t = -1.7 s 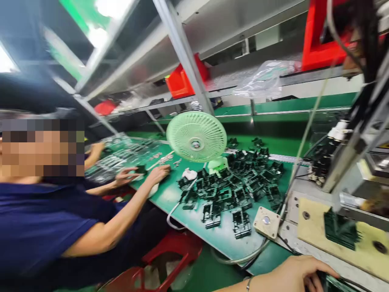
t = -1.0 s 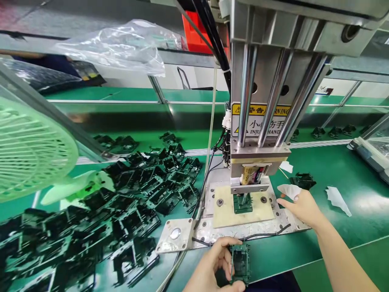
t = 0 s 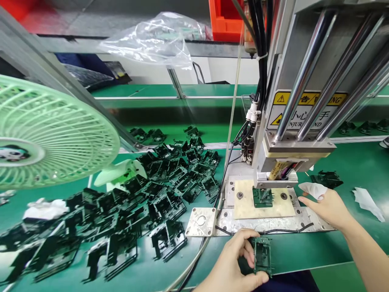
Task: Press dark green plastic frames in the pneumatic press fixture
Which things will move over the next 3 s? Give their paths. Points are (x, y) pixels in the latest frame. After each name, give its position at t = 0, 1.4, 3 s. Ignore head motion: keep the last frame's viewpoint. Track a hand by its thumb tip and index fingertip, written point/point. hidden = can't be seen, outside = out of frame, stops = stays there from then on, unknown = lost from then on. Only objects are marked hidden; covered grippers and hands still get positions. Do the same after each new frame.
dark green plastic frame: (262, 256) (250, 270) (263, 197)
white tissue: (313, 190) (280, 181) hidden
left hand: (267, 280)/(259, 237) outside/(244, 249) (222, 252)/(218, 224)
right hand: (302, 196)/(301, 192) (266, 202)/(277, 195) unknown

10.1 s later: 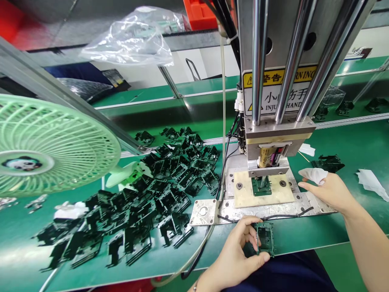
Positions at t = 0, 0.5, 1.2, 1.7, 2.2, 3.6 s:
dark green plastic frame: (261, 186) (261, 186) (261, 186) (260, 184) (275, 208) (323, 229)
dark green plastic frame: (264, 238) (264, 239) (264, 239) (263, 251) (248, 236) (261, 185)
white tissue: (314, 174) (314, 175) (313, 174) (279, 168) (282, 185) (352, 220)
left hand: (268, 256)/(260, 222) (268, 257)/(261, 222) (268, 257)/(261, 223) (266, 276)/(258, 232) (253, 230)/(249, 217) (221, 235)/(214, 210)
right hand: (300, 181)/(300, 177) (301, 181)/(300, 177) (300, 181)/(300, 177) (265, 194)/(268, 177) (274, 202)/(271, 194) (326, 234)/(320, 204)

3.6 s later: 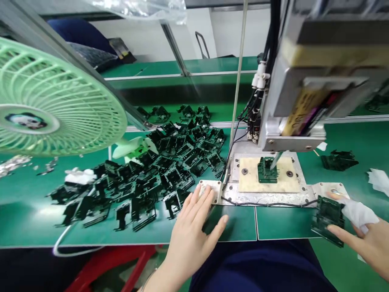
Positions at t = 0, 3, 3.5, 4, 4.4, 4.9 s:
dark green plastic frame: hidden (209, 113) (261, 225) (260, 223) (258, 220) (258, 220)
white tissue: (359, 214) hidden hidden (319, 170) (313, 169) (312, 170)
left hand: (223, 214)/(218, 190) (214, 106)/(212, 102) (265, 272)/(262, 209) (266, 251)/(259, 207) (260, 239)/(255, 207) (261, 238)/(256, 206)

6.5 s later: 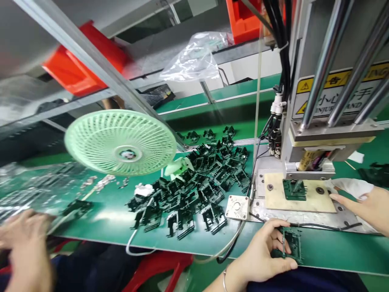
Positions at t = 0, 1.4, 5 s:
dark green plastic frame: (291, 245) (289, 245) (288, 189)
left hand: (302, 277)/(289, 228) (298, 264)/(288, 226) (230, 155)/(228, 145)
right hand: (333, 193)/(339, 195) (332, 191)/(328, 183) unknown

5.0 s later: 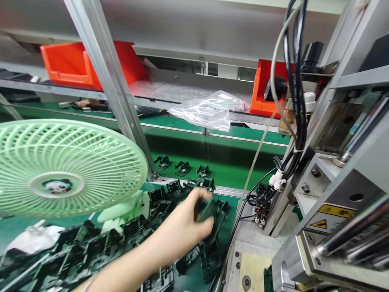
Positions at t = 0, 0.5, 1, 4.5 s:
dark green plastic frame: (207, 211) hidden hidden outside

